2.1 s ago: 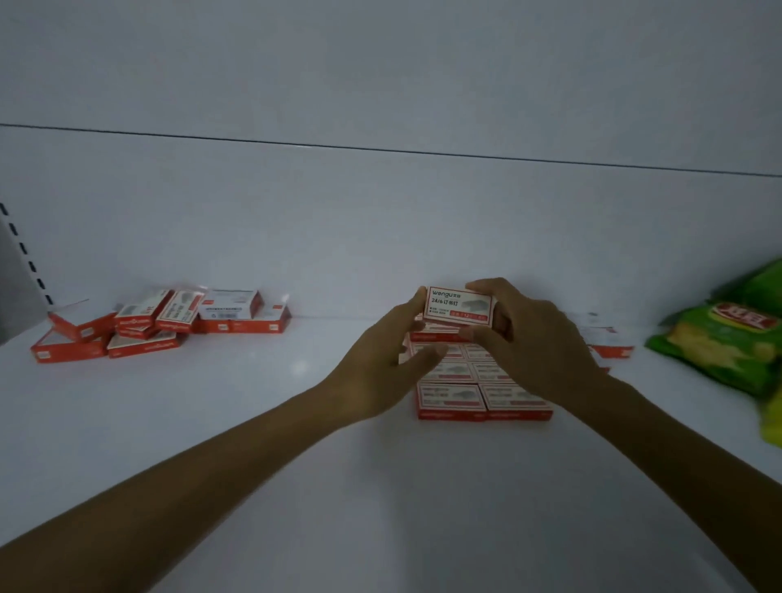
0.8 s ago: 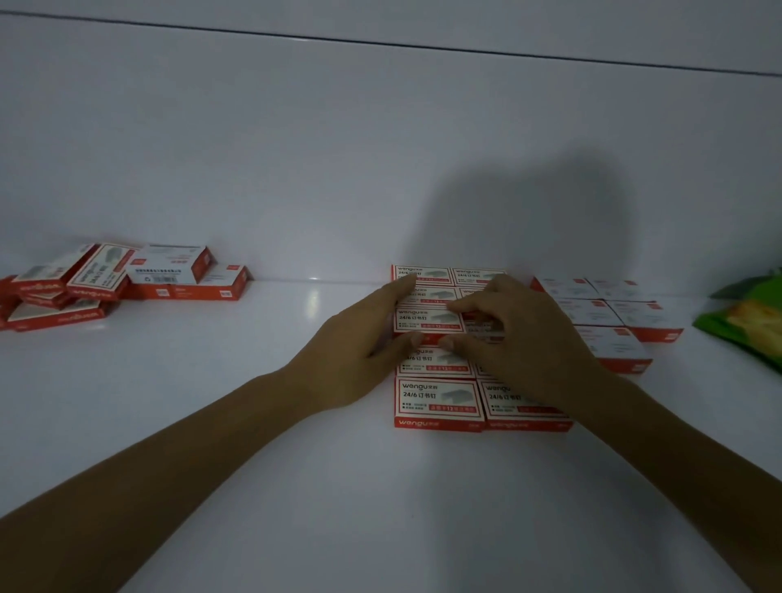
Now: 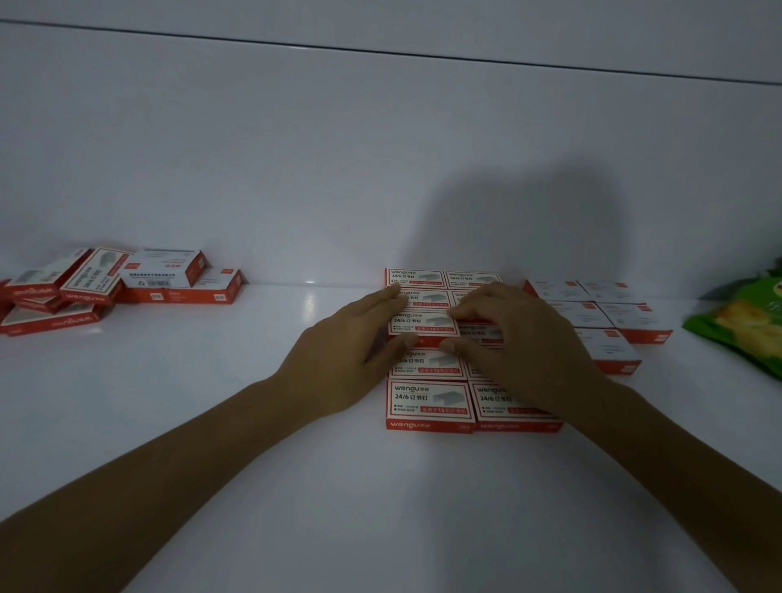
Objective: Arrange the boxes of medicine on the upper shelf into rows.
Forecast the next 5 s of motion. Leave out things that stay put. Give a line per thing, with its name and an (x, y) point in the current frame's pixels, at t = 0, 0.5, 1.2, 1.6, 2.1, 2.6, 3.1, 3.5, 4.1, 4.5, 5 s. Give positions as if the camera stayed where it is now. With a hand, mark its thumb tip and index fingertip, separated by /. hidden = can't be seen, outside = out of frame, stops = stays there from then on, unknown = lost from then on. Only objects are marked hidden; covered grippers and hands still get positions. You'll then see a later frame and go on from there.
white and red paper clip box: (161, 268) (161, 268) (161, 268) (161, 268) (161, 268) (162, 288) (109, 300) (61, 351) (17, 363) (11, 347) outside
left hand: (417, 333)/(414, 288) (416, 335)/(414, 288) (424, 326)/(415, 284) (194, 356)/(204, 279) outside/(1, 286) (4, 375)/(41, 299) (48, 380)/(27, 275) (57, 431)/(28, 278) (48, 419)/outside (47, 398)/(23, 283) outside/(39, 262)
right hand: (436, 336)/(444, 301) (438, 338)/(443, 304) (407, 341)/(417, 278) (237, 356)/(273, 296) (88, 325)/(113, 260) (136, 311)/(157, 254) (44, 323)/(111, 276) (40, 320)/(67, 316) (64, 329)/(31, 301) (49, 325)/(30, 281) (68, 313)/(146, 250)

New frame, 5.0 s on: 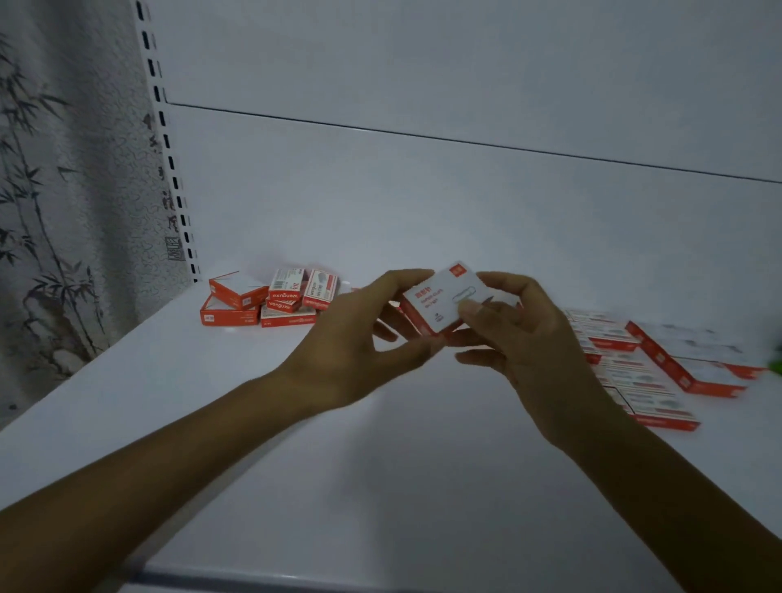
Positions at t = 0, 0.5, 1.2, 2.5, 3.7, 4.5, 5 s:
white and red paper clip box: (446, 298) (758, 375) outside (756, 387) (774, 386) stops
white and red paper clip box: (403, 303) (403, 303) (403, 303) (403, 303) (403, 303) (387, 305) (380, 358)
left hand: (444, 343)/(441, 272) (769, 397)/(761, 360) outside/(781, 379) outside/(756, 398) (573, 407)/(535, 335) (361, 376)/(365, 314) (388, 372)/(383, 311)
right hand: (471, 301)/(472, 271) outside outside (765, 395)/(759, 358) (583, 369)/(566, 312) (367, 332)/(384, 292) (389, 355)/(387, 330)

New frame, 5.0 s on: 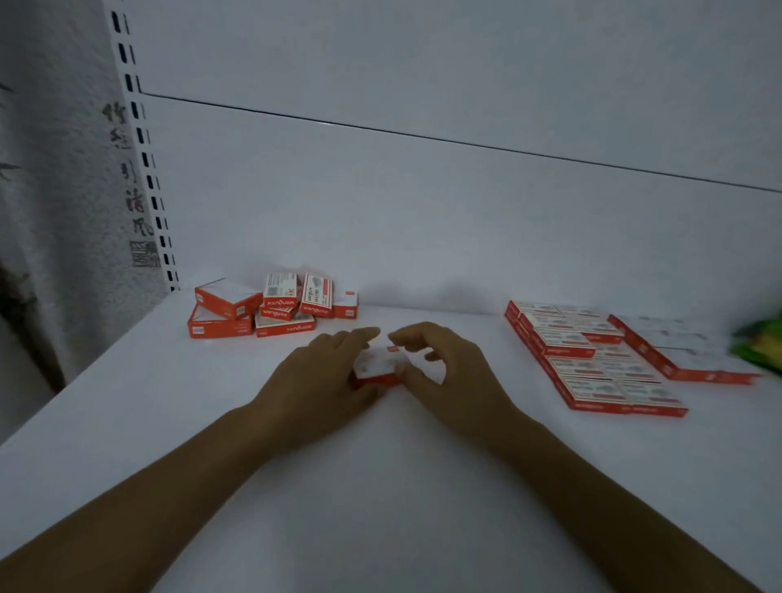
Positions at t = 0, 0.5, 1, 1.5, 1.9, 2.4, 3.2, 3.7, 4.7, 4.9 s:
white and red paper clip box: (380, 366) (394, 346) (404, 321) (409, 319) (545, 322) (726, 399) (715, 392) (708, 392) (729, 396) (729, 396)
left hand: (392, 379)/(382, 317) (390, 367)/(388, 301) (384, 323)/(391, 321) (397, 334)/(380, 307) (539, 366)/(509, 294) (743, 416)/(715, 335) (738, 411)/(701, 357) (736, 406)/(695, 375) (586, 376)/(544, 325) (483, 379)/(451, 328)
right hand: (395, 362)/(389, 337) (388, 367)/(405, 318) (401, 340)/(429, 287) (431, 312)/(422, 307) (584, 318)/(565, 317) (768, 394)/(759, 393) (747, 398)/(734, 368) (733, 400)/(722, 377) (628, 377)/(621, 308) (510, 380)/(500, 314)

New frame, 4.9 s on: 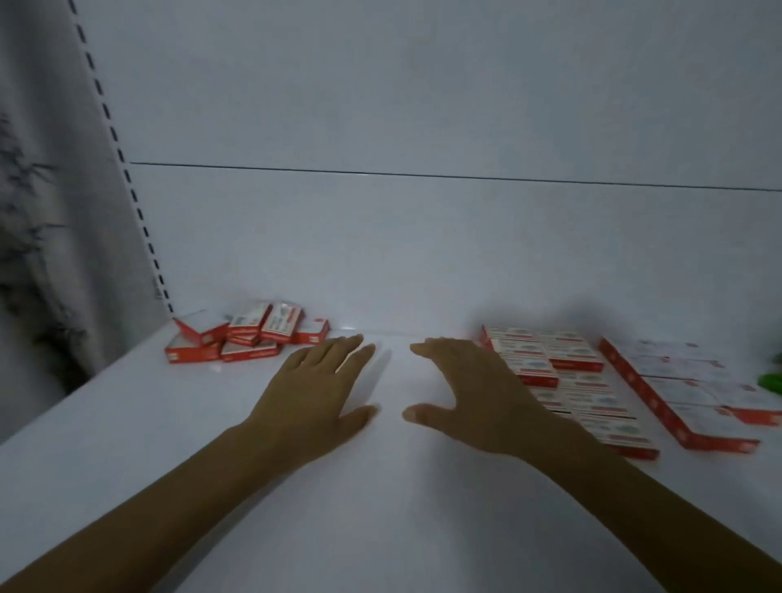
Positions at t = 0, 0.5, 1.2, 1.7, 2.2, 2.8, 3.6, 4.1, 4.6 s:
red and white staple box: (281, 320) (281, 320) (262, 330) (260, 358) (261, 353) (267, 376) (480, 368) (566, 345) (558, 369)
left hand: (380, 402)/(367, 350) (242, 362)/(246, 330) (231, 352)/(229, 316) (234, 338)/(252, 329) (227, 341)/(242, 331) (251, 372)/(259, 331) (446, 357)/(469, 352) (537, 322)/(527, 328) (529, 365)/(511, 335)
right hand: (400, 404)/(406, 335) (255, 357)/(268, 312) (263, 331)/(260, 315) (254, 377)/(249, 343) (259, 387)/(264, 345) (233, 411)/(259, 349) (477, 394)/(485, 325) (566, 362)/(573, 327) (564, 377)/(563, 337)

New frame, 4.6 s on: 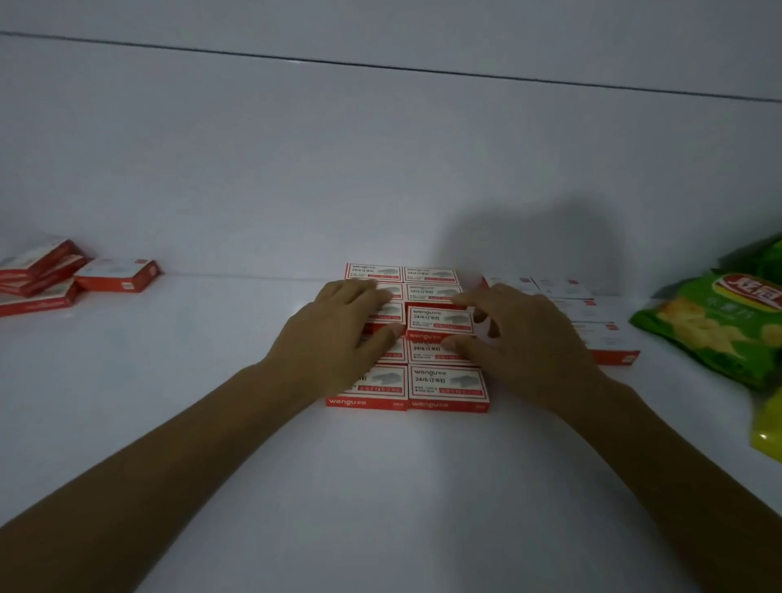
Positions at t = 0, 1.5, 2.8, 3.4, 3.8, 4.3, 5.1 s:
red and white staple box: (33, 258) (33, 258) (26, 280) outside outside (266, 336) (378, 332)
left hand: (401, 318)/(393, 283) (224, 342)/(229, 274) outside outside outside (236, 374)/(235, 310) (359, 389)/(362, 320)
right hand: (438, 332)/(450, 285) (206, 353)/(234, 299) (1, 290)/(7, 253) outside outside (240, 341)/(259, 292) (375, 353)/(387, 297)

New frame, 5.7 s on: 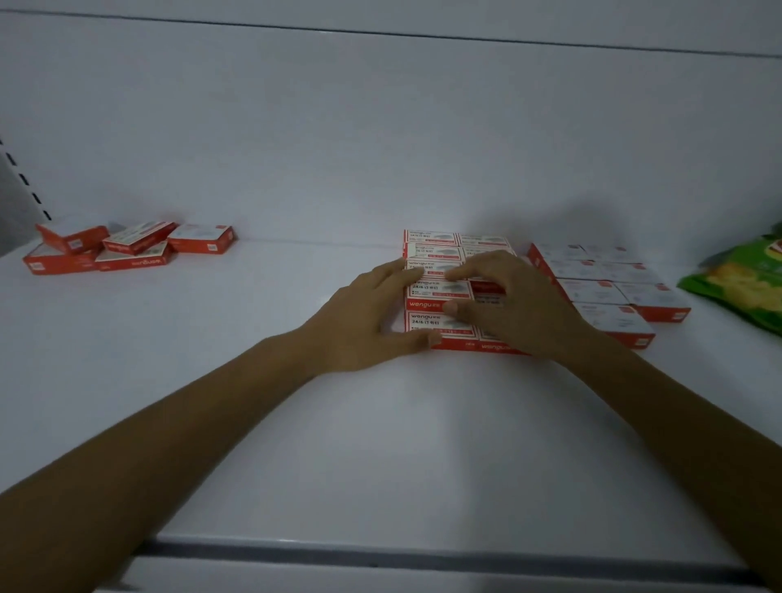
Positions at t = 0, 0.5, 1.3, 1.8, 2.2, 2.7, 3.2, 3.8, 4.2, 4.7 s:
red and white staple box: (139, 235) (139, 235) (139, 235) (139, 235) (139, 235) (147, 252) (131, 251) (120, 259) (111, 275) (116, 274)
left hand: (436, 331)/(429, 262) (439, 334)/(435, 267) (424, 305)/(403, 239) (183, 310)/(174, 234) (125, 292)/(109, 221) (91, 276)/(90, 222) (112, 284)/(102, 226) (97, 281)/(84, 255) (95, 296)/(77, 243) (82, 289)/(83, 233)
right hand: (443, 301)/(446, 270) (440, 303)/(448, 270) (411, 292)/(427, 243) (203, 305)/(218, 243) (115, 292)/(132, 241) (121, 267)/(129, 221) (103, 250)/(123, 243) (133, 247)/(129, 255) (104, 272)/(118, 253) (116, 300)/(127, 253)

